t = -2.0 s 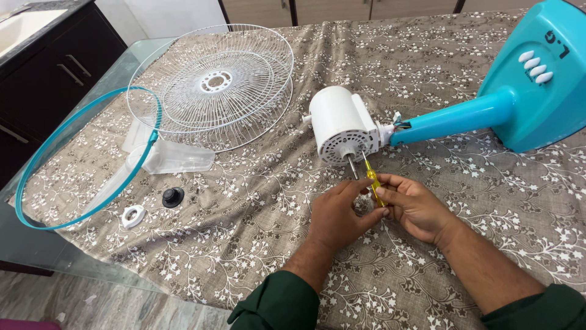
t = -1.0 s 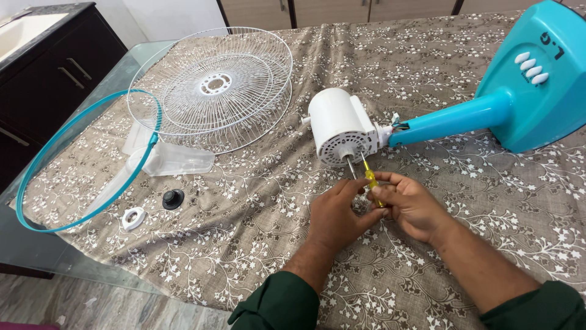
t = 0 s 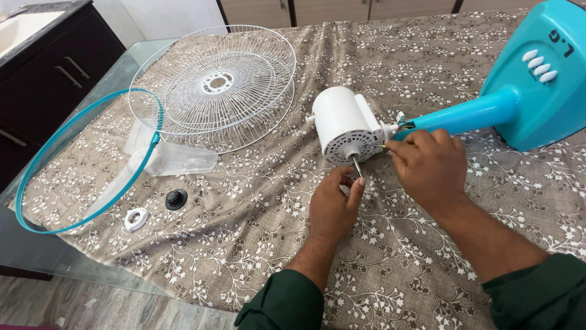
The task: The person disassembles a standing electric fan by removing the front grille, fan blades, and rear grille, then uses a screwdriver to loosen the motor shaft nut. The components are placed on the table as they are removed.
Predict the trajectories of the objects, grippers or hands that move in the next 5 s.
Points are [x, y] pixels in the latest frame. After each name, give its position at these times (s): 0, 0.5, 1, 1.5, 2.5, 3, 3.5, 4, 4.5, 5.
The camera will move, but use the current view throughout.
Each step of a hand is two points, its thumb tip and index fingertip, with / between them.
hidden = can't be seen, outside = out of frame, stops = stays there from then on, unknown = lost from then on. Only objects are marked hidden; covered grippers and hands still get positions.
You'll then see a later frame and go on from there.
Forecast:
yellow-handled screwdriver: [392, 148] [400, 139] [400, 142] [383, 171] [378, 178] stops
left hand: [363, 181]/[352, 172] [364, 181]/[351, 169] [364, 181]/[351, 165] [372, 189]/[354, 190] [389, 215]/[374, 190] [388, 215]/[374, 188] [388, 214]/[372, 186] [390, 214]/[372, 185] [391, 214]/[369, 181] [391, 215]/[372, 186]
right hand: [392, 154]/[389, 144] [392, 145]/[391, 138] [391, 147]/[391, 139] [384, 180]/[380, 171] [379, 180]/[373, 176] [377, 178]/[372, 175] [382, 186]/[377, 173] [377, 184]/[373, 174] [380, 187]/[369, 181] [380, 189]/[367, 180]

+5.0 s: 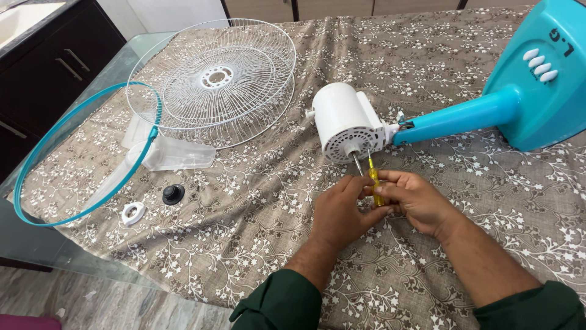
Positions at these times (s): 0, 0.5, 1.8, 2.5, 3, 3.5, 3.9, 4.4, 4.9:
yellow-handled screwdriver: [374, 176] [373, 176] [373, 176] [368, 173] [366, 168] [367, 168] [369, 170] [369, 164] [368, 164]
left hand: [389, 213]/[371, 184] [389, 213]/[371, 182] [392, 212]/[368, 180] [387, 205]/[364, 177] [384, 204]/[364, 176] [385, 203]/[364, 175] [382, 198]/[351, 171] [328, 152]/[323, 145] [334, 157]/[321, 127]
right hand: [379, 186]/[366, 177] [379, 186]/[366, 178] [376, 182]/[366, 177] [369, 171]/[362, 162] [368, 172]/[364, 159] [368, 170]/[363, 158] [377, 166]/[376, 172] [375, 167]/[368, 169] [373, 168]/[368, 167]

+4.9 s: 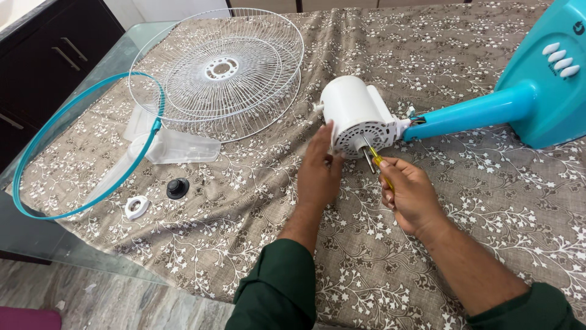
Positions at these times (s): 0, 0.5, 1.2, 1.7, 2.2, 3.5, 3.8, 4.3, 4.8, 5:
yellow-handled screwdriver: [377, 160] [376, 156] [379, 160] [374, 151] [379, 156] [375, 147] [373, 148] [376, 152] [376, 160] [376, 162]
left hand: [343, 153]/[331, 122] [343, 167]/[339, 124] [341, 151]/[350, 105] [341, 152]/[356, 106] [339, 158]/[354, 109] [345, 160]/[350, 106] [363, 155]/[375, 135] [359, 144]/[344, 140] [369, 144]/[369, 157] [368, 143]/[369, 155]
right hand: [383, 165]/[377, 164] [377, 161]/[375, 164] [384, 156]/[374, 161] [374, 155]/[374, 162] [375, 160]/[382, 158] [371, 156]/[379, 156] [374, 157]/[379, 159] [375, 158]/[385, 153] [370, 169]/[379, 155] [382, 158]/[382, 166]

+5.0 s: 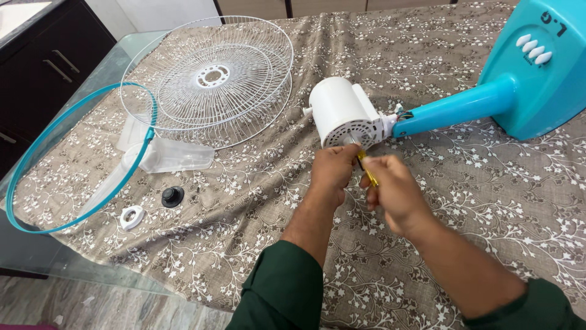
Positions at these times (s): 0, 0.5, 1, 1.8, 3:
yellow-handled screwdriver: [364, 162] [364, 160] [370, 154] [373, 147] [369, 145]
left hand: [357, 144]/[359, 156] [331, 152]/[314, 132] [337, 161]/[323, 143] [339, 164]/[322, 142] [341, 167]/[322, 144]
right hand: [370, 158]/[371, 166] [378, 163]/[361, 172] [374, 165]/[379, 164] [375, 148]/[382, 151] [369, 152]/[378, 145]

